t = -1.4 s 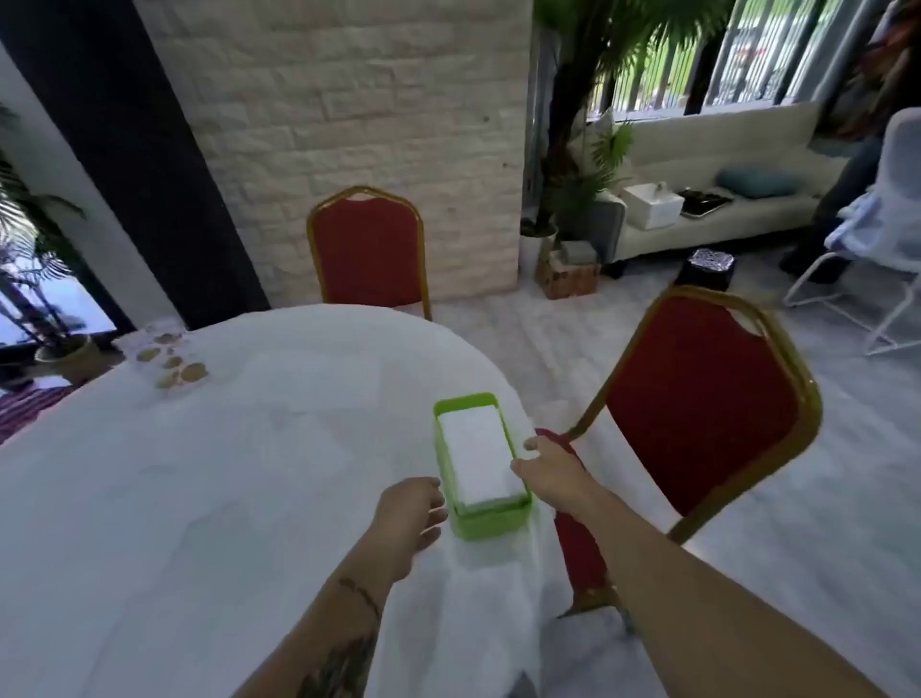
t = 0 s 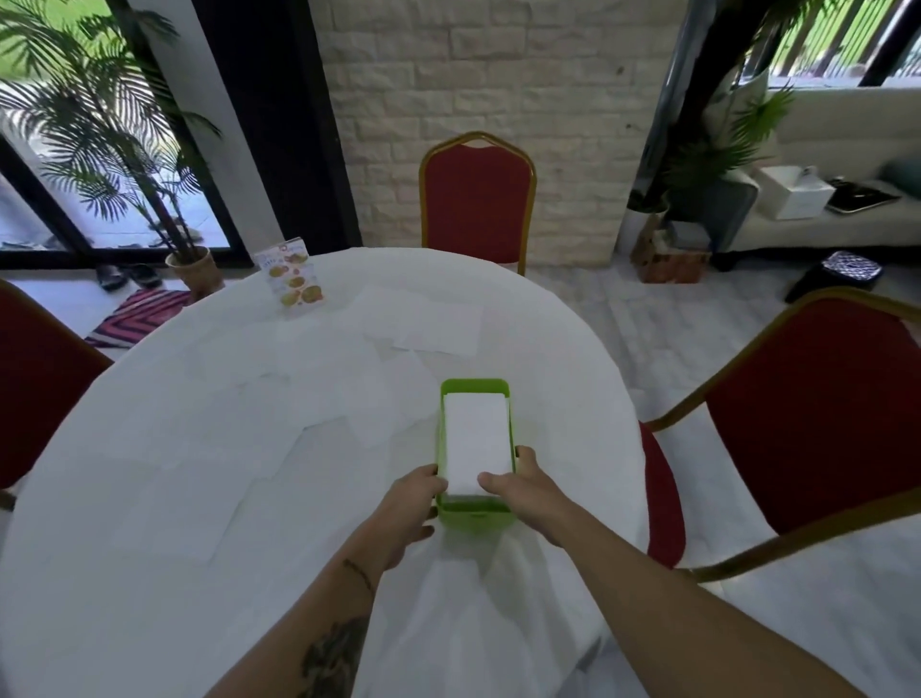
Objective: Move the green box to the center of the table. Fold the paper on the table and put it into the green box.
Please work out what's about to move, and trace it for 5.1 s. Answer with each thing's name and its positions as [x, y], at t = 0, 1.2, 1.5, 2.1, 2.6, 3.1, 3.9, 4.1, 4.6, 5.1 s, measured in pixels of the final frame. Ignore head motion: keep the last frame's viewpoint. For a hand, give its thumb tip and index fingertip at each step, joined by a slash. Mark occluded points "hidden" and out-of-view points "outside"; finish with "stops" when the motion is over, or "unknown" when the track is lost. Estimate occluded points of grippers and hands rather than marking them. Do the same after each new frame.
green plastic box: [475, 452] [432, 479] stops
white paper napkin: [180, 507] [180, 507] [180, 507] [190, 499] [204, 546] [203, 561] [201, 577] [209, 561] [389, 463] [405, 458]
left hand: [440, 486]/[452, 472] [322, 494]/[339, 478] [208, 501]/[211, 480] [192, 534]/[198, 534] [182, 583]/[203, 574] [169, 579]/[189, 565] [189, 596]/[224, 559] [195, 583]/[225, 550] [357, 484]/[378, 454] [377, 491]/[399, 468]
right hand: [482, 474]/[507, 455] [424, 469]/[446, 427] [290, 493]/[300, 461] [259, 526]/[272, 513] [289, 501]/[278, 501] [266, 541]/[271, 535] [256, 561]/[246, 559] [257, 542]/[253, 545] [440, 462]/[431, 462] [419, 489]/[425, 468]

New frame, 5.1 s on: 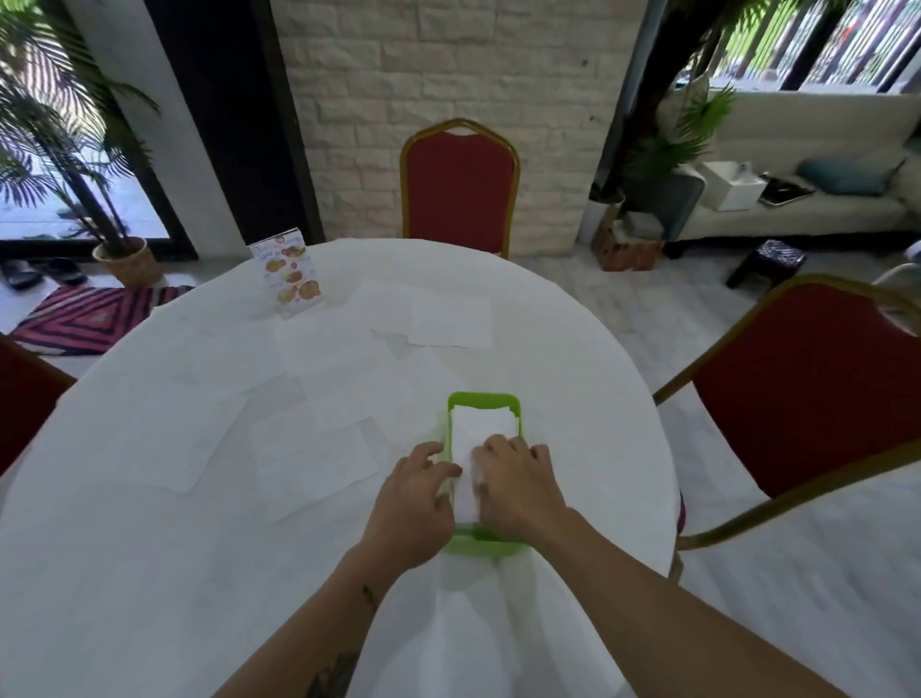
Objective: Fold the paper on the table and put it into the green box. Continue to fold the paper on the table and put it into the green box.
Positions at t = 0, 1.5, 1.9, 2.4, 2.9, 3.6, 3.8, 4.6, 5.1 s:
white paper napkin: [481, 458] [456, 478] [456, 478] [456, 478] [456, 478] [456, 478] hidden hidden hidden
white paper napkin: [312, 461] [338, 525] [322, 552] [290, 581] [295, 601] [308, 551] [403, 465] [482, 460] [494, 462]
left hand: [441, 493]/[456, 467] [247, 589]/[273, 585] [227, 612]/[268, 588] [206, 621]/[214, 573] [230, 634]/[257, 581] [249, 571]/[261, 524] [323, 505]/[337, 465] [455, 511]/[465, 474] [253, 498]/[272, 473]
right hand: [483, 487]/[481, 465] [380, 526]/[392, 493] [369, 524]/[363, 522] [325, 581]/[325, 548] [301, 584]/[308, 562] [317, 521]/[317, 530] [424, 461]/[421, 463] [485, 500]/[488, 479] [357, 472]/[353, 449]

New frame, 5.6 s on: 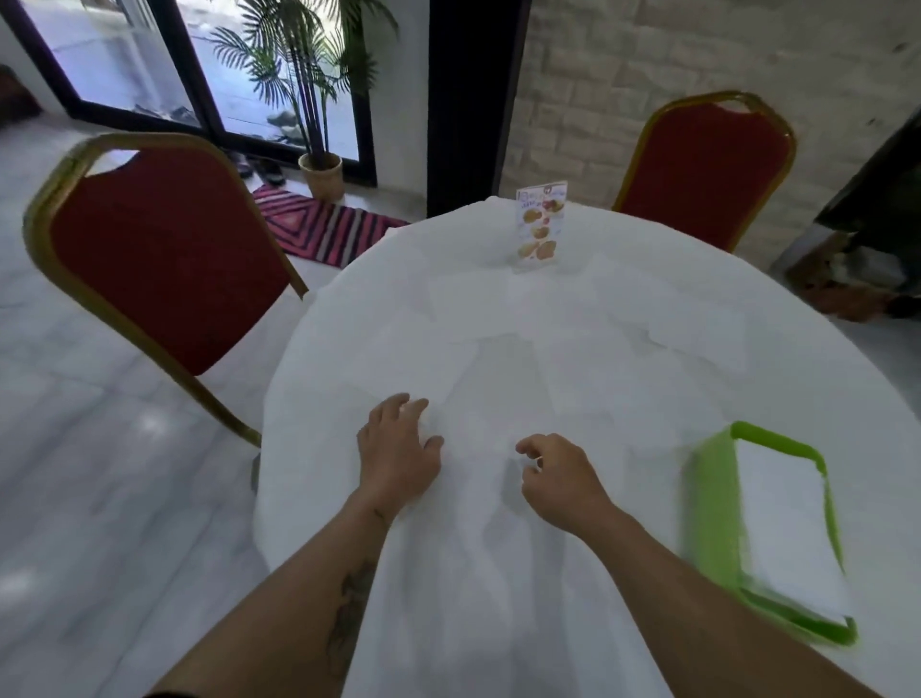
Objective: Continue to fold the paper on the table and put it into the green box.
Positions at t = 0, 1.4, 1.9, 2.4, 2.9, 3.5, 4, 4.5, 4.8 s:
white paper napkin: [407, 377] [550, 519] [570, 543] [799, 530] [786, 522] [794, 532] stops
left hand: [436, 435]/[421, 401] [491, 554]/[512, 528] [518, 560]/[536, 517] [717, 543]/[731, 500] [749, 573]/[751, 516] [670, 466]/[673, 443] [640, 416]/[625, 379] [630, 413]/[603, 378] [625, 413]/[594, 378]
right hand: [533, 469]/[519, 447] [581, 541]/[591, 511] [595, 522]/[608, 529] [853, 547]/[857, 547] [802, 548]/[794, 508] [783, 467]/[766, 434] [741, 405]/[727, 396] [691, 396]/[700, 394] [683, 400]/[697, 385]

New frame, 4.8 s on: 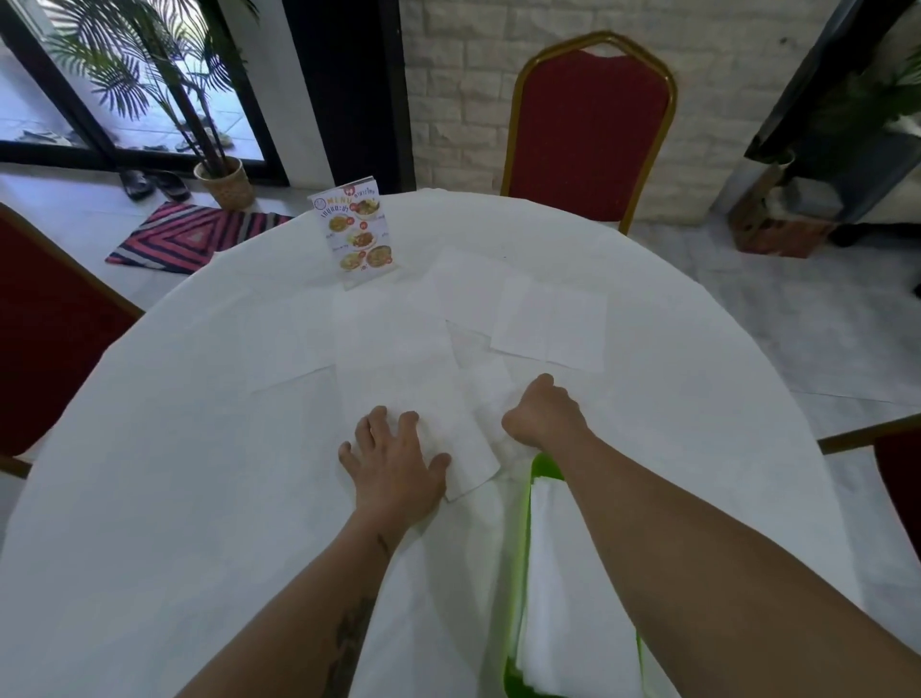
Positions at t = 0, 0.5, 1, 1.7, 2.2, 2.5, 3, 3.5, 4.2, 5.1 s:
white paper napkin: [475, 417] [460, 430] [449, 445] [424, 479] [575, 554] [574, 569] [583, 568] [578, 567] [572, 559] [594, 561]
left hand: [445, 448]/[412, 410] [437, 450]/[404, 418] [415, 462]/[397, 423] [369, 482]/[369, 456] [474, 555]/[496, 519] [507, 616]/[531, 572] [507, 592]/[539, 565] [529, 614]/[546, 565] [524, 624]/[548, 568] [355, 478]/[374, 452]
right hand: [516, 420]/[540, 396] [462, 425]/[476, 422] [471, 439]/[478, 423] [428, 457]/[416, 451] [619, 610]/[608, 593] [610, 626]/[607, 612] [655, 653]/[609, 604] [639, 652]/[610, 596] [632, 638]/[622, 585] [447, 491]/[448, 443]

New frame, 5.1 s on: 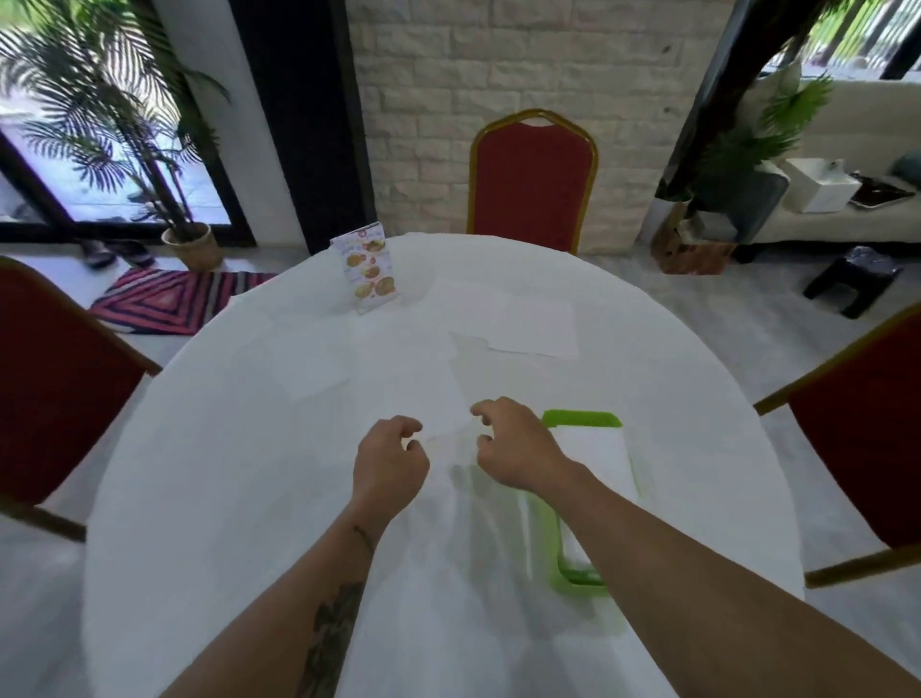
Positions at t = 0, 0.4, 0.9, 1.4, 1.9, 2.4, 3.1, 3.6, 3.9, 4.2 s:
white paper napkin: [413, 399] [417, 406] [422, 432] [426, 503] [428, 502] [440, 501] [575, 478] stops
left hand: [409, 443]/[419, 424] [390, 455]/[377, 418] [406, 470]/[409, 466] [388, 543]/[403, 534] [393, 592]/[415, 529] [393, 552]/[414, 513] [519, 516]/[541, 476] [543, 516]/[566, 476] [553, 534]/[572, 486] [519, 509]/[551, 490]
right hand: [484, 438]/[476, 409] [468, 455]/[466, 426] [472, 462]/[473, 460] [460, 497]/[443, 471] [454, 520]/[459, 496] [458, 509]/[451, 508] [625, 491]/[617, 468] [635, 496]/[642, 477] [589, 539]/[598, 518] [591, 503]/[587, 471]

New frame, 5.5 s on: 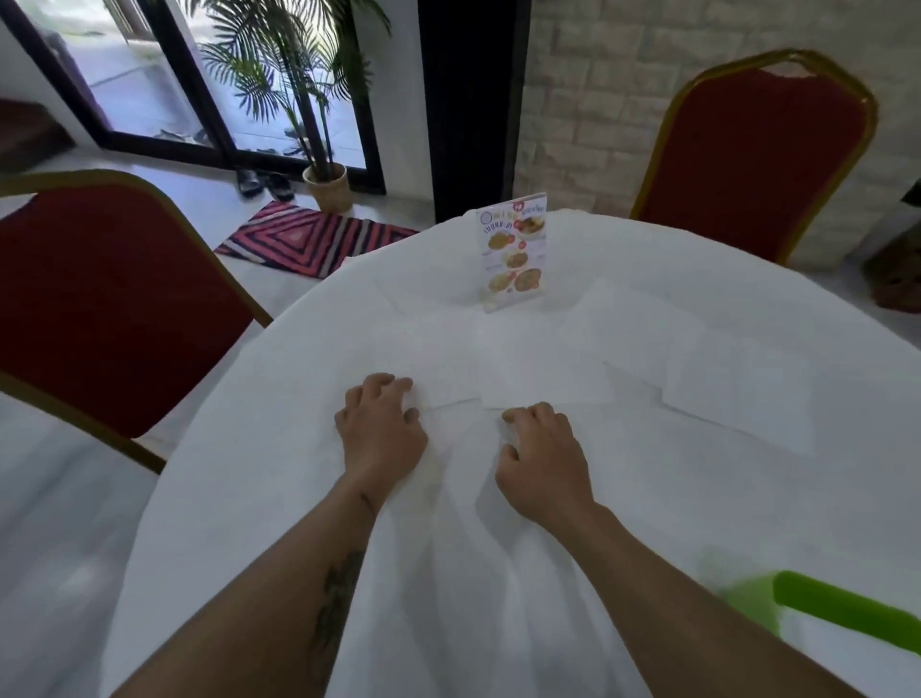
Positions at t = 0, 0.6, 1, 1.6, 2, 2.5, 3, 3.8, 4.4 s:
white paper napkin: [429, 363] [417, 441] [398, 550] [421, 640] [429, 650] outside outside outside outside
left hand: [409, 409]/[407, 381] [383, 489]/[389, 491] [366, 619]/[375, 625] [352, 695]/[378, 639] outside/[418, 660] outside/[408, 686] outside/[639, 694] outside outside
right hand: [511, 444]/[506, 416] [504, 487]/[504, 475] [456, 569]/[469, 548] outside/[465, 613] [458, 662]/[480, 611] [480, 673]/[472, 683] outside outside outside

